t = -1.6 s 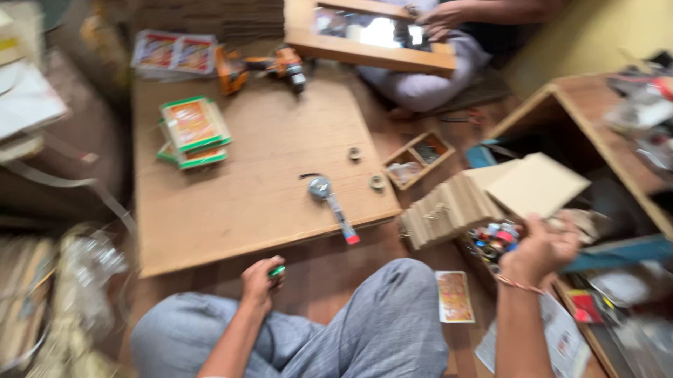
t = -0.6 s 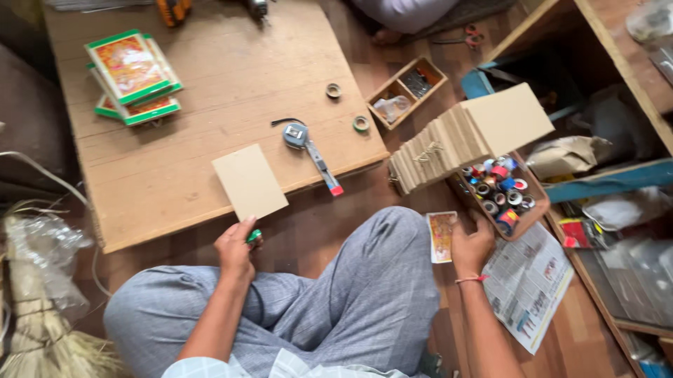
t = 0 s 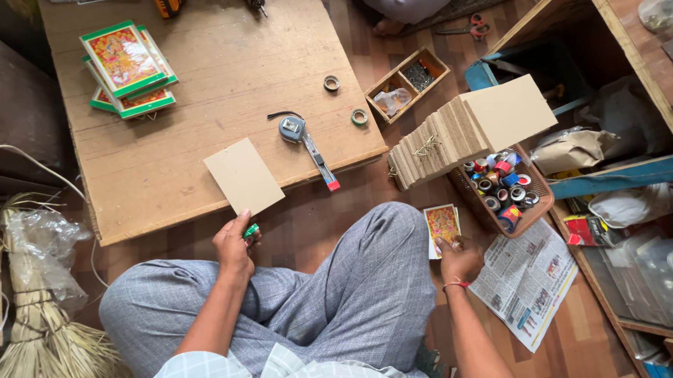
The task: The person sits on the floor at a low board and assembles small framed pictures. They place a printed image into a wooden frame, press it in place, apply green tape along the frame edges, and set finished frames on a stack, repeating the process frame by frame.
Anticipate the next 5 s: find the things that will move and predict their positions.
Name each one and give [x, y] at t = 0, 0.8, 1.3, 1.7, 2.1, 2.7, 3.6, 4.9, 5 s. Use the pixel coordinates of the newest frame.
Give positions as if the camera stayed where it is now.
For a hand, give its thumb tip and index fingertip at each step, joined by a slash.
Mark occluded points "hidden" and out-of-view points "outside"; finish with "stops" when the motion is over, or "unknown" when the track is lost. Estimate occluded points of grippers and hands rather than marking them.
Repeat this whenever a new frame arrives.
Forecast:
tan backing board: [244, 177] [256, 176] [243, 180] [257, 177] [257, 177] [257, 177] stops
orange printed deity picture: [443, 227] [484, 220] [270, 174] [258, 176] [258, 177] [259, 177] stops
left hand: [245, 212]/[250, 219] [253, 209]/[259, 216] [233, 201]/[226, 196] [252, 199]/[242, 184] stops
right hand: [436, 237]/[457, 237] [497, 228]/[497, 223] [295, 177]/[296, 173] [283, 175]/[290, 170] [280, 176]/[286, 171] [279, 177]/[286, 171] [280, 176]/[285, 172] [297, 137]/[297, 112] [284, 145]/[283, 121]

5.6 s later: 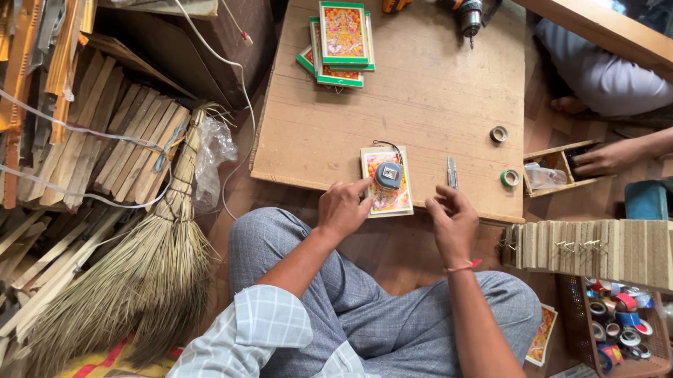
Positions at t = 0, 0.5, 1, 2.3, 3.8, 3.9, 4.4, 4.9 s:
green tape roll: hidden [359, 225] [361, 223] [362, 221] [357, 218] [359, 217] [379, 227] [373, 225]
left hand: [373, 200]/[371, 179] [365, 208]/[362, 212] [368, 208]/[364, 212] [371, 206]/[368, 210] [363, 202]/[361, 203] [361, 207]/[362, 196] [382, 236]/[381, 198] [384, 234]/[369, 228]
right hand: [430, 200]/[439, 189] [406, 217]/[413, 202] [406, 215]/[413, 204] [411, 211]/[412, 200] [412, 214]/[419, 201] [415, 218]/[425, 208] [391, 231]/[385, 222] [392, 225]/[391, 224]

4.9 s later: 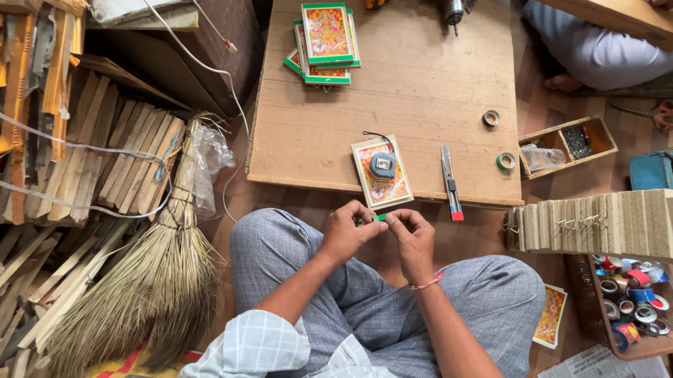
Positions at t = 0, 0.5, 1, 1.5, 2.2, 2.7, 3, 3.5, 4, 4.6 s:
green tape roll: [372, 218] [356, 213] hidden hidden hidden hidden hidden hidden hidden hidden
utility knife with red end: [451, 185] [451, 185] [451, 185] [451, 185] [451, 185] [451, 185] [451, 185] [451, 185] [451, 166] [383, 227]
left hand: [383, 226]/[368, 222] [375, 212]/[355, 219] [371, 209]/[364, 207] [370, 209]/[364, 206] [369, 209]/[364, 206] [367, 209]/[364, 205] [369, 211]/[367, 214] [368, 211]/[370, 213] [371, 205]/[368, 207] [371, 205]/[370, 205]
right hand: [392, 218]/[390, 216] [416, 199]/[417, 201] [414, 199]/[416, 200] [413, 198]/[416, 199] [414, 198]/[417, 197] [413, 199]/[417, 197] [415, 198]/[417, 197] [375, 205]/[413, 188] [447, 171]/[458, 166] [386, 236]/[377, 208]

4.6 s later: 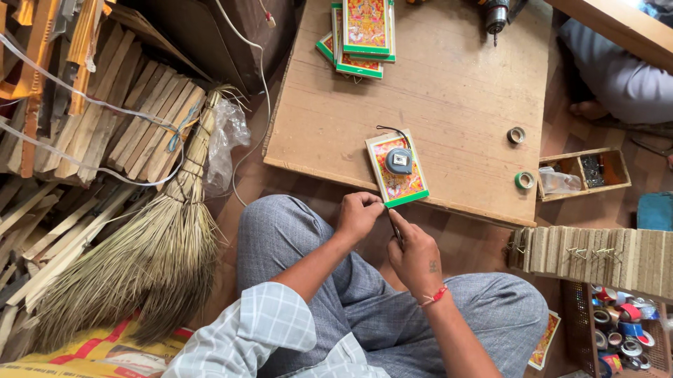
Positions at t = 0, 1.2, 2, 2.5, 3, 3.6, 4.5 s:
green tape roll: hidden [366, 202] hidden hidden [358, 206] [363, 218] [368, 212]
grey tape measure: [399, 161] [399, 161] [454, 161] [466, 161] [466, 161] [466, 161] [458, 160]
utility knife with red end: [396, 231] [489, 200] stops
left hand: [380, 204]/[379, 204] [367, 185]/[367, 196] [364, 178]/[361, 177] [365, 152]/[356, 150] [359, 189]/[358, 193] [366, 198]/[365, 207] [376, 194]/[376, 203]
right hand: [395, 239]/[390, 210] [385, 209]/[426, 177] [442, 164]/[466, 149] [393, 206]/[402, 198] [417, 177]/[423, 169] [423, 154]/[418, 142] [442, 168]/[461, 153]

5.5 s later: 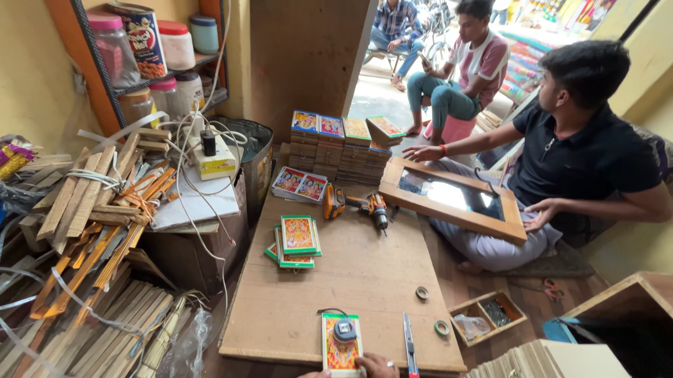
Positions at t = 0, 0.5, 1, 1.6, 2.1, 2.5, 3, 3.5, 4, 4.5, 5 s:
left hand: [341, 354]/[344, 363] [329, 365]/outside outside outside/[342, 365] outside/[341, 372] outside outside outside stops
right hand: [351, 365]/[348, 349] [360, 377]/[357, 366] [364, 377]/[367, 369] outside outside outside [369, 369]/[371, 368] [368, 368]/[371, 368] [367, 368]/[377, 364] [371, 369]/[373, 368] [371, 368]/[372, 368]

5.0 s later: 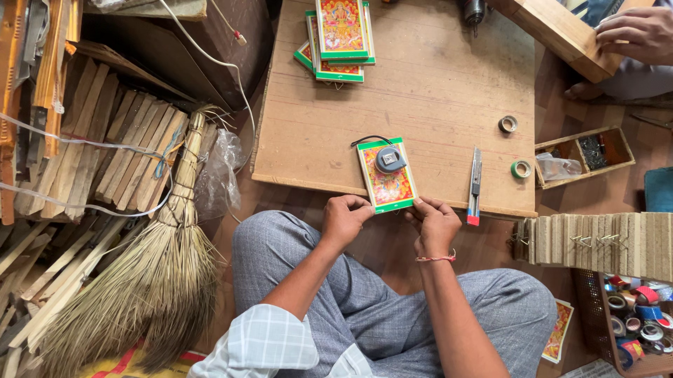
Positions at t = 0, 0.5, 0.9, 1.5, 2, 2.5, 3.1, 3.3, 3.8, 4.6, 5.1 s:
tan backing board: [387, 176] [386, 177] [385, 174] [387, 172] [387, 172] [387, 172] [387, 172] [387, 172] [373, 171] [388, 141] [345, 44]
orange printed deity picture: [387, 178] [387, 179] [386, 176] [388, 174] [388, 174] [388, 174] [388, 174] [387, 174] [375, 171] [388, 141] [345, 41]
grey tape measure: [390, 160] [390, 160] [390, 160] [390, 160] [390, 160] [390, 160] [390, 160] [390, 160] [388, 150] [442, 147] [442, 147]
utility knife with red end: [474, 187] [474, 187] [474, 187] [472, 166] [385, 230] [387, 231] [456, 169] [463, 188] stops
left hand: [372, 208]/[370, 208] [372, 211]/[371, 213] [371, 209]/[372, 214] [373, 206]/[371, 205] [371, 205]/[373, 204] [371, 206]/[375, 203] [368, 192]/[371, 203] [365, 193]/[369, 203] [381, 201]/[382, 205] [369, 183]/[375, 195] [371, 187]/[376, 198]
right hand: [419, 199]/[421, 198] [413, 197]/[420, 197] [380, 206]/[417, 195] [466, 173]/[478, 159] [386, 236]/[379, 207] [386, 237]/[380, 208] [447, 174]/[458, 160] [379, 208]/[405, 185] [376, 160]/[393, 140] [420, 156]/[411, 154] [372, 130]/[369, 120]

